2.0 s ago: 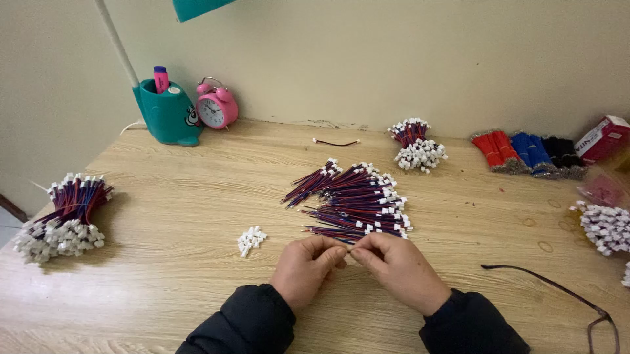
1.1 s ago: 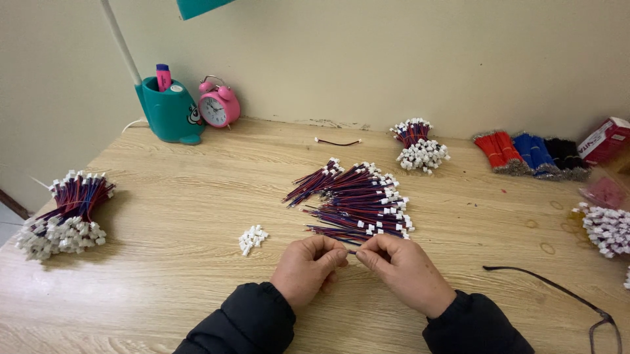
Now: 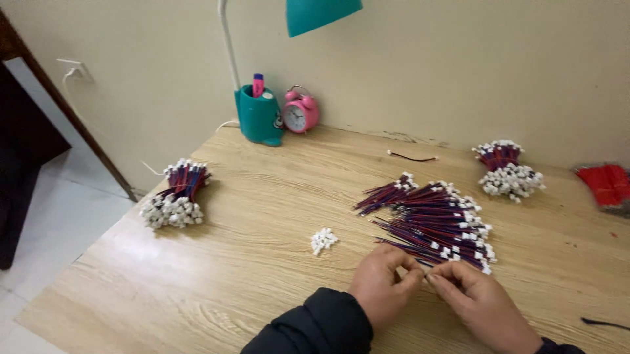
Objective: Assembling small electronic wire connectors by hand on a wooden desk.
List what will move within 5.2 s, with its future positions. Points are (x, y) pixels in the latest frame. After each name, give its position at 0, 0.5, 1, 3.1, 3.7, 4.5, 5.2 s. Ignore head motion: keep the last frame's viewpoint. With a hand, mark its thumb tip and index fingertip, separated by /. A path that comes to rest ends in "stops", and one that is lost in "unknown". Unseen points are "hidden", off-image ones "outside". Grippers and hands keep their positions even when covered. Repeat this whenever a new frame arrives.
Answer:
red, blue and black wire set with white plug: (428, 274) (425, 286) (422, 287) hidden (420, 293) (416, 298) (414, 298)
left hand: (417, 271)/(418, 274) (312, 248)/(304, 251) (317, 248)/(311, 252) (280, 126)/(288, 122) (402, 283)/(406, 275) (410, 289)/(409, 295) (406, 287)/(406, 292)

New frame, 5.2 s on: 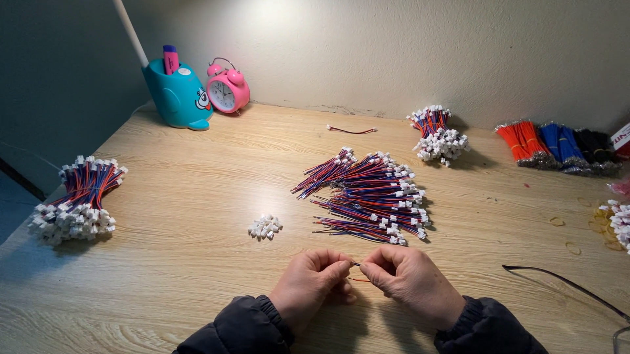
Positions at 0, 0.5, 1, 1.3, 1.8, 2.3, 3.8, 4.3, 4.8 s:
left hand: (351, 261)/(352, 266) (351, 261)/(351, 267) (346, 263)/(349, 255) stops
right hand: (363, 266)/(370, 279) (361, 266)/(369, 278) (363, 266)/(369, 276) (362, 267)/(367, 279) (364, 268)/(370, 280) (362, 268)/(371, 279) (357, 271)/(356, 278) (365, 259)/(365, 263) (357, 271)/(361, 281)

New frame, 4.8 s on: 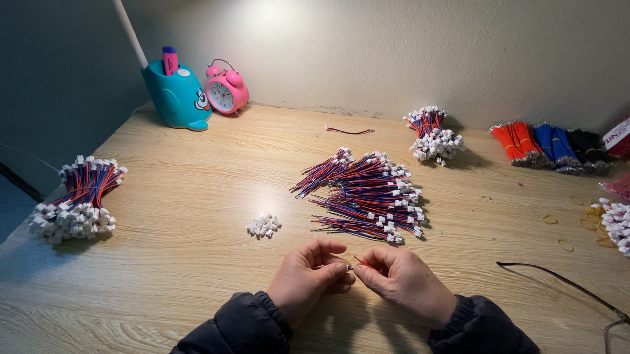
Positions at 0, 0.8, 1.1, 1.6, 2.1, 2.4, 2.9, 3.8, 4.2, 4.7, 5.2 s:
right hand: (355, 269)/(358, 279) (359, 261)/(353, 263) (354, 266)/(349, 262) (356, 267)/(355, 268) (356, 262)/(360, 264) stops

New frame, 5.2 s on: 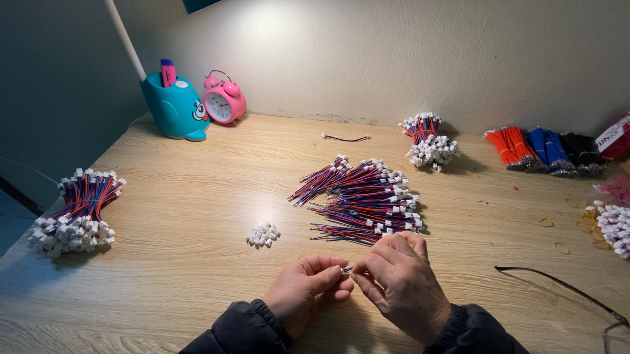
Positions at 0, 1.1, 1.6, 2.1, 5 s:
red, blue and black wire set with white plug: (351, 269) (348, 271) (348, 271) (366, 271) (370, 277)
small white connector housing: (344, 270) (342, 270) (343, 270) (325, 273) (333, 278)
left hand: (342, 270)/(343, 265) (341, 268)/(341, 264) (343, 269)/(344, 267) (328, 275)/(333, 269) (288, 305)/(296, 291)
right hand: (354, 271)/(362, 275) (348, 272)/(356, 276) (347, 275)/(353, 280) (405, 284)/(406, 266) (480, 351)/outside

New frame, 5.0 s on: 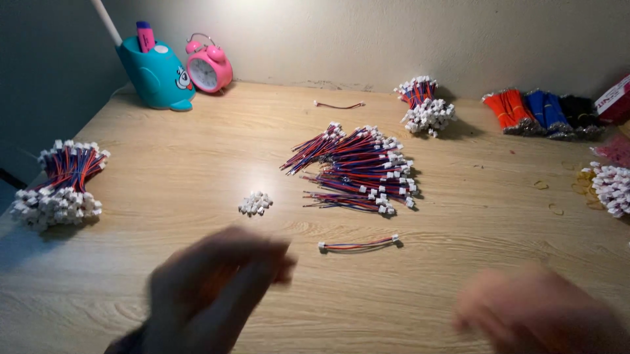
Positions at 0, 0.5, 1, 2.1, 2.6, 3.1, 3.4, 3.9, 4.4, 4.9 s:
red, blue and black wire set with white plug: hidden (355, 207) (358, 191) (359, 197) (349, 203) (346, 206) (353, 209) stops
left hand: (274, 261)/(282, 248) (325, 213)/(334, 203) (334, 197)/(342, 196) (339, 196)/(337, 172) (351, 212)/(346, 181) (346, 205)/(349, 191) (343, 212)/(354, 207) (325, 208)/(328, 217) stops
right hand: (470, 307)/(463, 328) (377, 214)/(377, 204) (378, 193)/(379, 196) (386, 180)/(384, 175) (363, 211)/(358, 198) (363, 208)/(356, 200) (363, 217)/(359, 203) (389, 199)/(386, 192) (389, 200)/(385, 195) (384, 199)/(382, 184)

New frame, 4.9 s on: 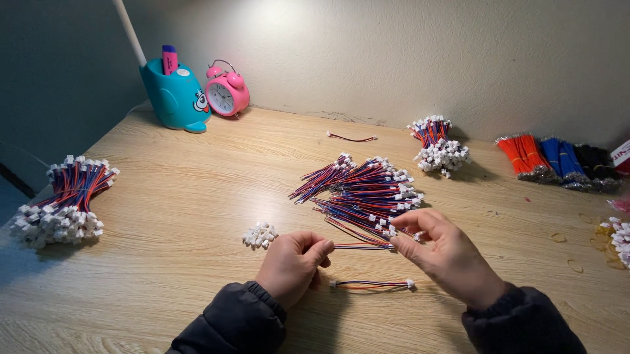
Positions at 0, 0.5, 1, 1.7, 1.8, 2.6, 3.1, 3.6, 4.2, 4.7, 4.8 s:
left hand: (332, 243)/(330, 255) (346, 253)/(350, 251) (348, 250)/(345, 257) (344, 247)/(342, 254) (346, 248)/(343, 256) (343, 245)/(341, 254) (346, 249)/(345, 253) (346, 245)/(343, 250) (348, 250)/(348, 258) (270, 234)/(277, 220) (277, 234)/(277, 224)
right hand: (394, 242)/(392, 225) (359, 257)/(360, 270) (360, 256)/(363, 268) (363, 255)/(359, 254) (362, 253)/(360, 256) (363, 257)/(364, 265) (364, 257)/(367, 267) (365, 251)/(371, 263) (359, 257)/(356, 265) (363, 256)/(366, 267) (363, 256)/(366, 266)

